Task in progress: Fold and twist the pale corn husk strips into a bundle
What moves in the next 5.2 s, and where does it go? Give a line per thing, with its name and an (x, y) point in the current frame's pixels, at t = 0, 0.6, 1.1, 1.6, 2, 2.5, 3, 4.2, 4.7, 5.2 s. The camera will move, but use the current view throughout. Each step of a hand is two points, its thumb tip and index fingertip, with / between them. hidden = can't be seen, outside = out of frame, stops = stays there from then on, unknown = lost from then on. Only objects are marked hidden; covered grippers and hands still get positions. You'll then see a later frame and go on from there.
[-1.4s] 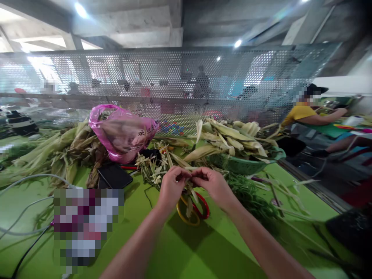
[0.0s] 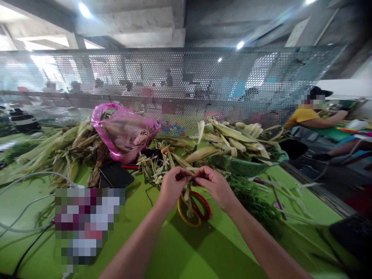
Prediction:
pale corn husk strip bundle: (189, 185) (188, 179) (188, 178) (185, 181) (187, 181) (189, 181) (190, 181) (190, 179) stops
left hand: (188, 178)/(191, 176) (186, 176)/(184, 175) (186, 169)/(180, 174) (183, 167)/(177, 174) (190, 172)/(184, 175) (194, 180)/(192, 180) (194, 181)/(196, 184) (190, 175)/(190, 175) stops
right hand: (195, 179)/(196, 178) (195, 180)/(194, 178) (192, 178)/(193, 180) (193, 182)/(195, 185) (192, 178)/(194, 179) (195, 177)/(194, 175) (197, 176)/(192, 171) (194, 180)/(194, 174) (198, 174)/(199, 171) (200, 173)/(202, 173)

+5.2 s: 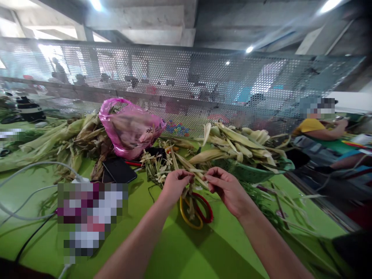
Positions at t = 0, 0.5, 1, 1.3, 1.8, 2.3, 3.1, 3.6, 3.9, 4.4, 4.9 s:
pale corn husk strip bundle: (196, 180) (193, 183) (192, 185) (193, 186) (195, 184) (194, 186) (194, 184) (194, 184) (193, 184) (190, 181) (189, 179)
left hand: (194, 176)/(194, 177) (195, 179)/(195, 178) (195, 179)/(192, 178) (194, 186)/(190, 178) (192, 183)/(195, 179) (192, 180)/(195, 182) (198, 186)/(194, 184) (196, 184)/(193, 184) (193, 178)/(193, 183) (185, 171)/(184, 174) (185, 169)/(182, 172)
right hand: (207, 176)/(208, 176) (196, 181)/(195, 175) (198, 181)/(197, 182) (199, 180)/(199, 181) (200, 180)/(199, 180) (200, 180)/(199, 181) (199, 179)/(198, 180) (199, 179)/(199, 179) (198, 179)/(197, 179) (198, 184)/(199, 185) (194, 181)/(194, 182)

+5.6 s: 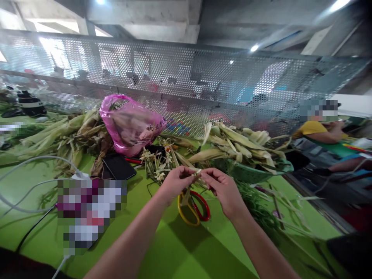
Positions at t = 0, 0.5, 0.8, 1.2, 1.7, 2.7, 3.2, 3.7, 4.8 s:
pale corn husk strip bundle: (196, 176) (200, 178) (201, 182) (200, 179) (198, 175) (197, 176) (198, 174) (198, 173) (197, 179)
left hand: (200, 177)/(195, 175) (199, 180)/(200, 177) (203, 178)/(198, 179) (200, 174)/(198, 176) (201, 177)/(195, 174) (198, 172)/(194, 176) (204, 180)/(197, 178) (204, 177)/(197, 174) (196, 185)/(196, 174)
right hand: (202, 173)/(200, 175) (202, 174)/(204, 177) (203, 174)/(204, 177) (205, 172)/(205, 175) (200, 176)/(200, 175) (201, 175)/(200, 176) (199, 175)/(202, 178) (200, 175)/(200, 177) (203, 182)/(199, 180)

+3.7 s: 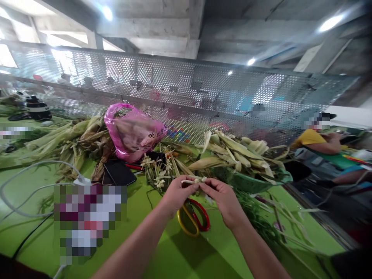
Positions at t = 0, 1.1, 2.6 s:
left hand: (203, 185)/(197, 182) (196, 194)/(196, 182) (197, 191)/(202, 190)

